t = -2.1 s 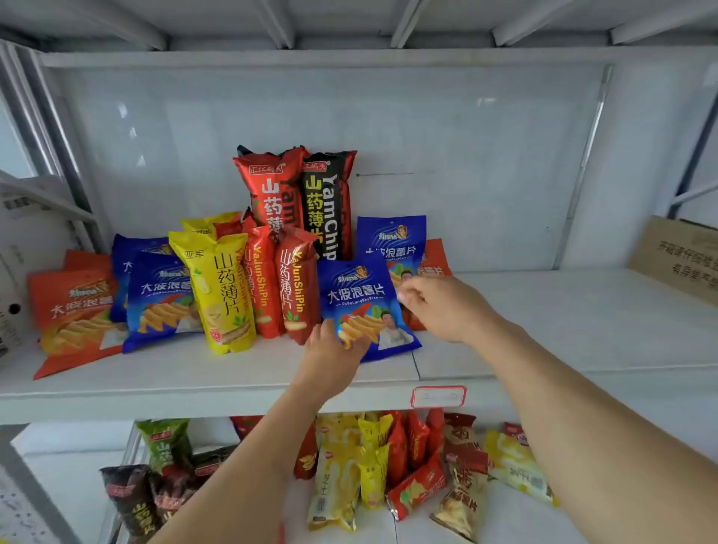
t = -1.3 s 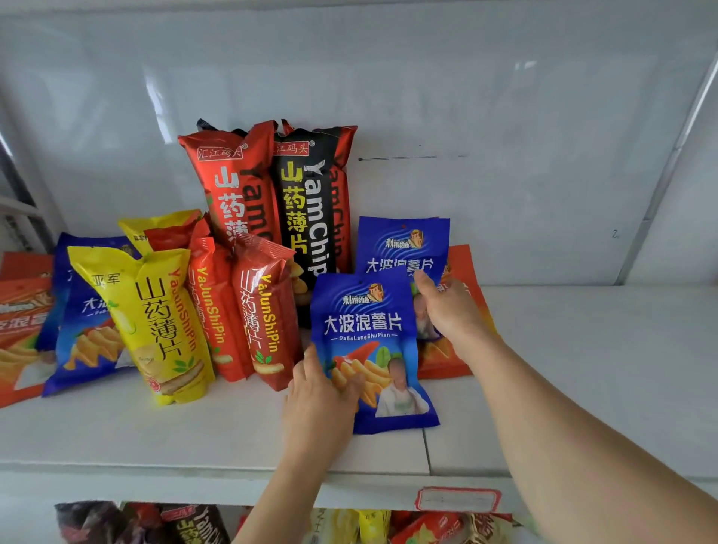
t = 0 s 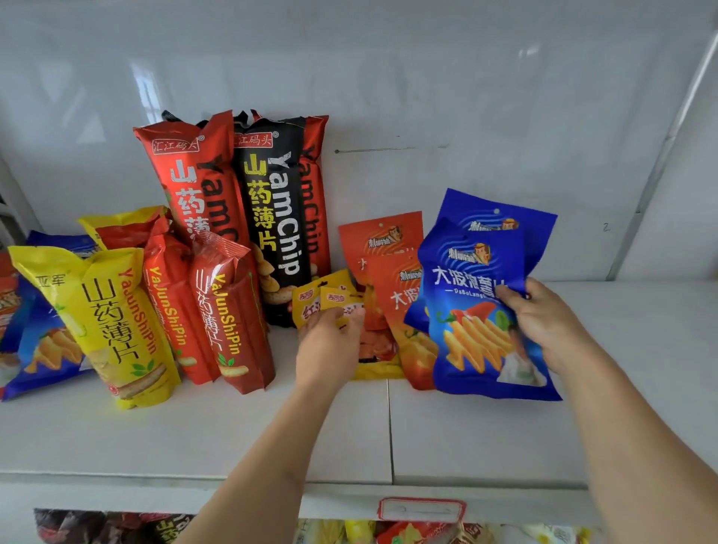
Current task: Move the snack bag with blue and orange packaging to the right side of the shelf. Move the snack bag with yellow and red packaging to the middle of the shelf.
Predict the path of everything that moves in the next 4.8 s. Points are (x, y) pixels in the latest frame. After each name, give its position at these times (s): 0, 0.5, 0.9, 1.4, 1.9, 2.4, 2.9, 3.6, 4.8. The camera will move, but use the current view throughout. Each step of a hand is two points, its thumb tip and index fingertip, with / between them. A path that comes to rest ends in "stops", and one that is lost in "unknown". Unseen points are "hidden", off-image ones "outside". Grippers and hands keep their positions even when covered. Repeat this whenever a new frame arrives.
blue potato chip bags: (482, 301) (503, 318) (498, 314) (511, 314) (613, 282) outside outside outside hidden
orange potato chip bags: (395, 286) (395, 286) (409, 303) (408, 304) (439, 338) (527, 356) (649, 345) (678, 321) (694, 331)
small yellow snack packets: (348, 325) (348, 325) (348, 325) (348, 325) (348, 325) (348, 325) (348, 325) (348, 325) (357, 338)
left hand: (357, 304)/(343, 306) (386, 265)/(366, 280) (409, 284)/(402, 284) (393, 279)/(391, 279) (403, 292)/(405, 301) (490, 305)/(492, 310) (601, 300)/(597, 312) (638, 277)/(624, 289) (345, 308)/(301, 313)
right hand: (495, 282)/(494, 288) (503, 304)/(503, 308) (494, 307)/(495, 311) (505, 303)/(503, 308) (602, 265)/(595, 271) (715, 284)/(704, 289) outside outside (407, 278)/(423, 286)

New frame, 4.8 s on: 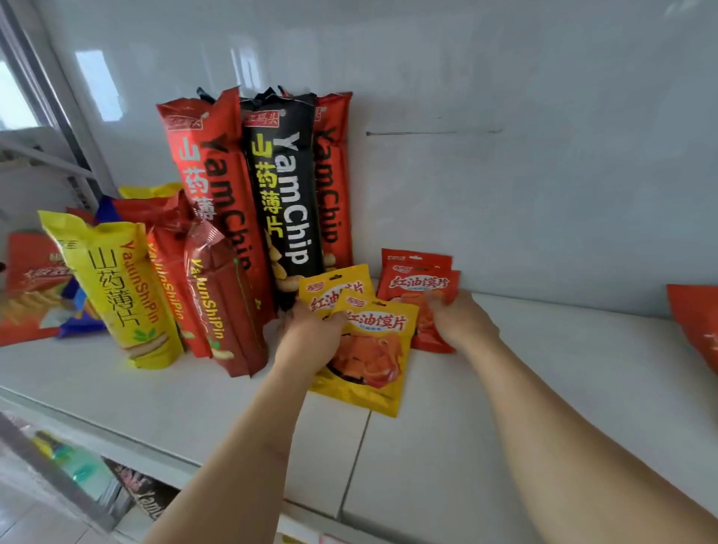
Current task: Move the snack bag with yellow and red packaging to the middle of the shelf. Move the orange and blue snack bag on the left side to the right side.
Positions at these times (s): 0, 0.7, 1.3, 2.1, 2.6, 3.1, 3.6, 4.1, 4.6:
small yellow snack packets: (359, 342) (366, 355) (354, 334) (507, 340) (602, 353) (606, 370) (606, 370) hidden hidden
small red snack packets: (417, 296) (422, 294) (429, 290) (589, 311) (644, 330) (662, 318) (662, 318) hidden hidden
left hand: (350, 308)/(309, 304) (353, 322)/(321, 306) (321, 294)/(328, 303) (475, 311)/(484, 306) (552, 318)/(548, 315) (491, 330)/(482, 322) (252, 424)/(247, 428) outside outside
right hand: (427, 285)/(450, 295) (424, 284)/(429, 279) (433, 277)/(435, 279) (610, 288)/(611, 287) (674, 279)/(672, 290) (570, 320)/(562, 322) (341, 406)/(342, 393) outside outside/(30, 307)

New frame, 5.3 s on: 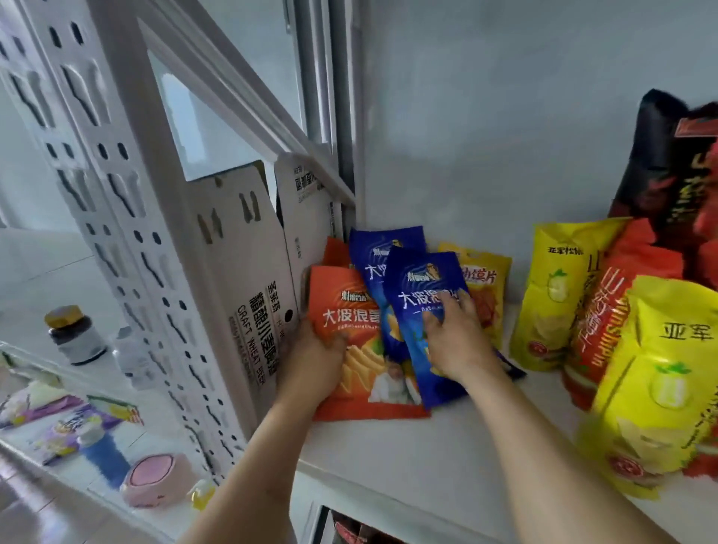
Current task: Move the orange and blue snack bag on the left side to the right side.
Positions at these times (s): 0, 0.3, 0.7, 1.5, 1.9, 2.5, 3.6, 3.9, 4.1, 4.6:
blue potato chip bags: (417, 314) (423, 318) (426, 335) (424, 329) (434, 316) (435, 329) outside outside hidden hidden
orange potato chip bags: (357, 342) (360, 338) (359, 346) (361, 347) (363, 341) (357, 348) outside outside outside hidden
left hand: (346, 327)/(326, 314) (342, 318)/(326, 308) (340, 321)/(333, 312) (348, 312)/(345, 304) (346, 312)/(343, 306) (336, 312)/(339, 310) outside outside outside unknown
right hand: (428, 312)/(441, 292) (424, 297)/(447, 294) (427, 302)/(442, 303) (440, 272)/(447, 280) (458, 261)/(463, 272) (455, 278)/(454, 289) outside unknown

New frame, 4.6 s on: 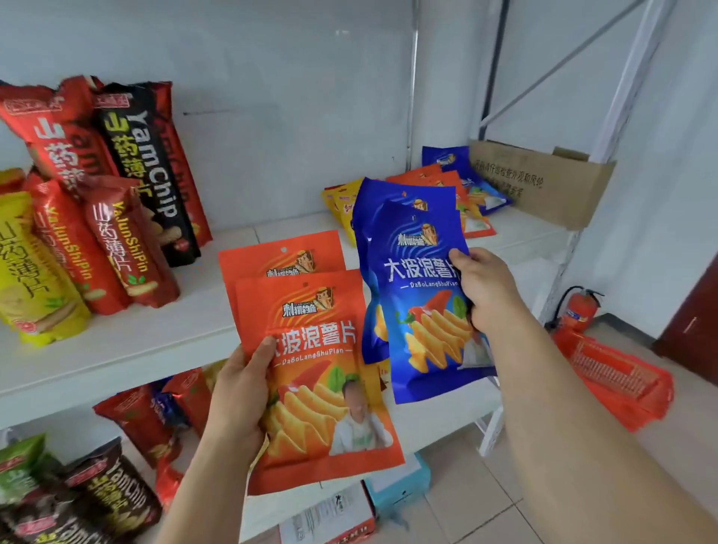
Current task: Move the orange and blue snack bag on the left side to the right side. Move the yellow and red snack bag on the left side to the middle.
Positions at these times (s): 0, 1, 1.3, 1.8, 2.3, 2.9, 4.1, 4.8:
blue potato chip bags: (422, 292) (443, 182) (454, 175) (456, 174) (469, 159) (467, 159) hidden hidden
orange potato chip bags: (309, 368) (393, 217) (418, 201) (429, 189) (432, 181) (431, 185) hidden hidden
left hand: (273, 333)/(279, 333) (370, 195)/(371, 198) (398, 181)/(395, 185) (409, 177)/(404, 179) (414, 174)/(408, 176) (411, 174)/(388, 183) (149, 379)/(144, 395) outside
right hand: (449, 244)/(450, 259) (457, 152)/(459, 159) (471, 143)/(472, 153) (474, 138)/(471, 142) (477, 137)/(470, 143) (460, 173)/(460, 170) (202, 338)/(185, 330) outside

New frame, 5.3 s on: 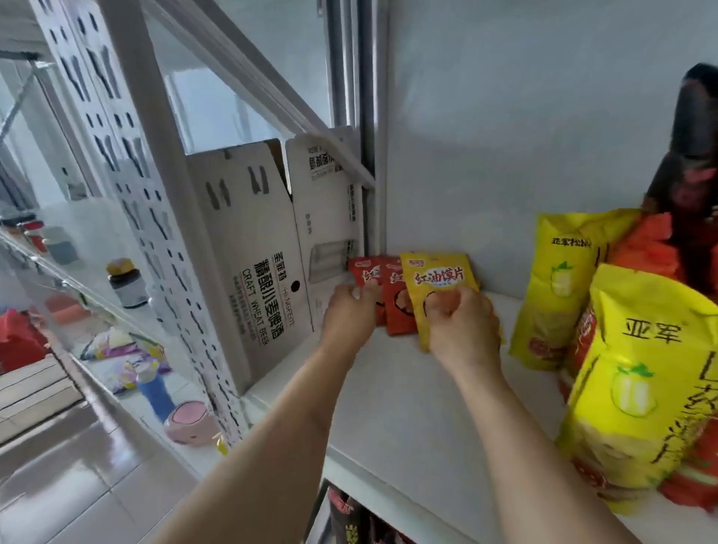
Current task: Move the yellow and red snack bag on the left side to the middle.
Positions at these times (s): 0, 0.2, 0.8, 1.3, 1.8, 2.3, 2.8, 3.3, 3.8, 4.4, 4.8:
small yellow snack packets: (438, 292) (436, 294) (434, 307) (434, 310) (438, 311) (429, 321) (437, 364) (421, 483) hidden hidden hidden
small red snack packets: (381, 292) (387, 290) (395, 293) (388, 288) (383, 293) (384, 293) (397, 294) (374, 335) outside outside outside
left hand: (369, 278)/(359, 287) (379, 252)/(372, 274) (400, 270)/(403, 271) (383, 277)/(385, 267) (375, 272)/(378, 268) (392, 284)/(390, 275) (384, 279)/(384, 272) (347, 315)/(353, 314) outside outside outside
right hand: (432, 297)/(444, 299) (443, 289)/(472, 287) (442, 287)/(481, 306) (449, 291)/(469, 294) (449, 297)/(451, 303) (447, 289)/(443, 296) (467, 330)/(466, 334) (471, 435)/(472, 429) unknown

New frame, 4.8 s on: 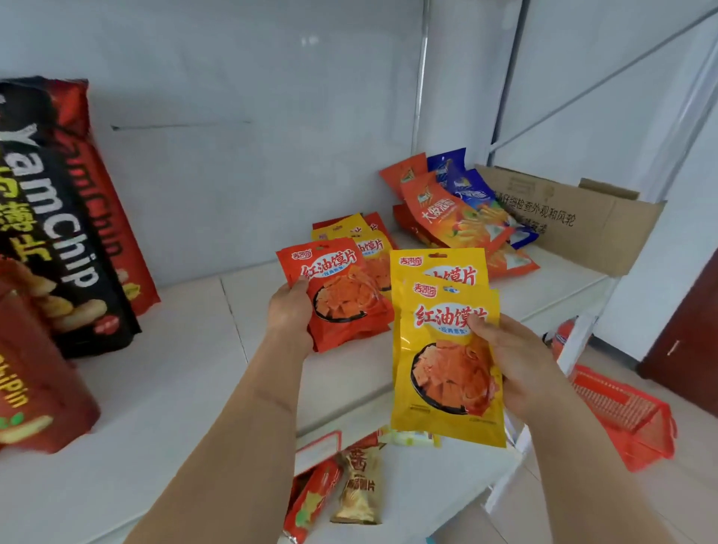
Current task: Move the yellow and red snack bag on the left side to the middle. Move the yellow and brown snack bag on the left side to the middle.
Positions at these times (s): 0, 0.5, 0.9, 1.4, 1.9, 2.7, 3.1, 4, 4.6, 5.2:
small yellow snack packets: (447, 350) (421, 272) (417, 257) (422, 266) (440, 269) hidden hidden hidden hidden hidden
small red snack packets: (337, 292) (323, 291) (335, 280) (333, 287) (331, 260) (331, 260) (331, 260) (331, 260) hidden hidden
tall brown yam chip bag: (36, 365) (36, 365) (36, 365) (36, 365) (36, 365) (36, 365) outside outside outside outside
left hand: (306, 274)/(317, 280) (314, 255)/(288, 261) (329, 244)/(306, 249) (318, 252)/(279, 251) (273, 342)/(267, 341) outside outside outside unknown
right hand: (466, 313)/(454, 310) (425, 247)/(418, 250) (420, 234)/(423, 240) (415, 234)/(418, 224) (332, 298)/(329, 297) (19, 420)/(34, 382) outside/(60, 315) outside outside outside

